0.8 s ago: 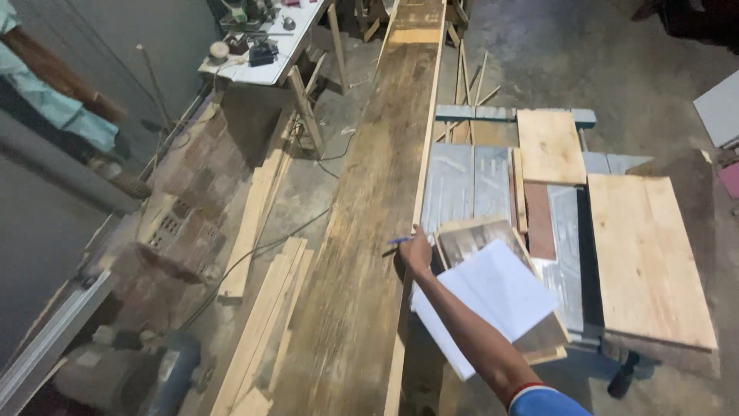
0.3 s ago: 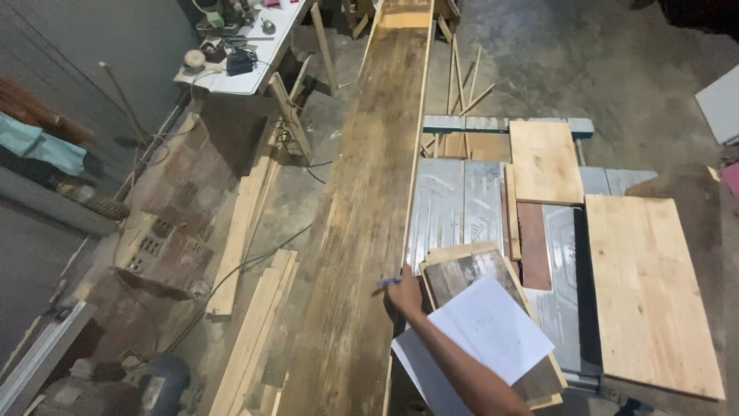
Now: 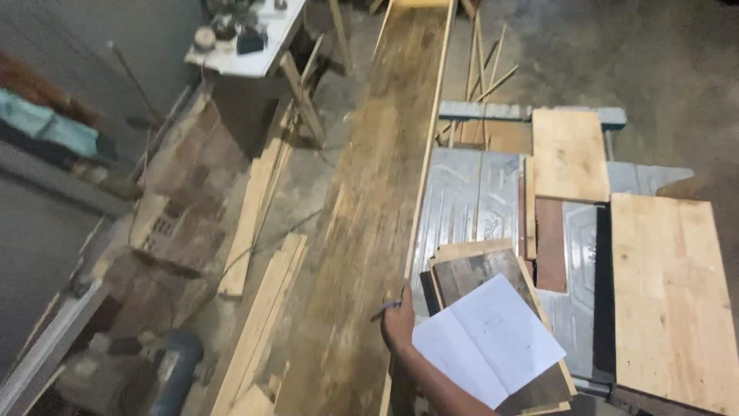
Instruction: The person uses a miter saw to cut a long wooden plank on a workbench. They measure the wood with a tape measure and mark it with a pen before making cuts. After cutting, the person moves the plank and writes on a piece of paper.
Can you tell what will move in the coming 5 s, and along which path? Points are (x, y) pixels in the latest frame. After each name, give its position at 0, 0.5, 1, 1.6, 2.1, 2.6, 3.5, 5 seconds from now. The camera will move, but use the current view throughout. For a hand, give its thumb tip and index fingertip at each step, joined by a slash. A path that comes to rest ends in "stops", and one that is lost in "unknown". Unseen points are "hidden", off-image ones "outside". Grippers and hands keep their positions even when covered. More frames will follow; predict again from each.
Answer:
long dark wooden plank: (372, 208) (357, 196) (356, 217) (341, 221) (347, 225) (343, 243) (408, 255) (408, 255)
blue pen: (391, 305) (380, 265) (364, 328) (357, 328) (399, 339) outside (536, 340) (501, 286)
right hand: (390, 305)/(402, 278) (381, 270)/(398, 248) (358, 318)/(376, 302) (350, 322)/(374, 305) (394, 338)/(404, 307) outside/(567, 405) (533, 334)/(542, 328) (486, 276)/(472, 274)

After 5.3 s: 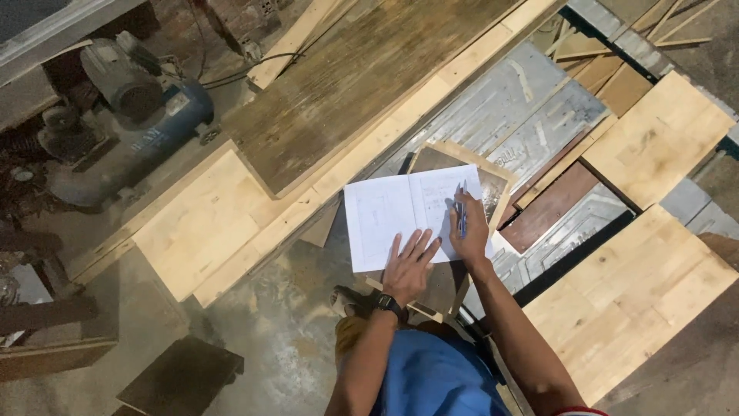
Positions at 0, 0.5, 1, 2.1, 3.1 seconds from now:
long dark wooden plank: (372, 67) (372, 67) (372, 67) (372, 67) (359, 57)
blue pen: (462, 214) (465, 224) (464, 228) (462, 262) (463, 260)
left hand: (433, 262)/(439, 239) (431, 261)/(437, 237) (430, 259)/(439, 237) (428, 261)/(436, 238) (261, 138)/(239, 110)
right hand: (453, 208)/(456, 198) (457, 223)/(462, 207) (457, 228)/(461, 214) (446, 253)/(475, 244) (444, 250)/(480, 249)

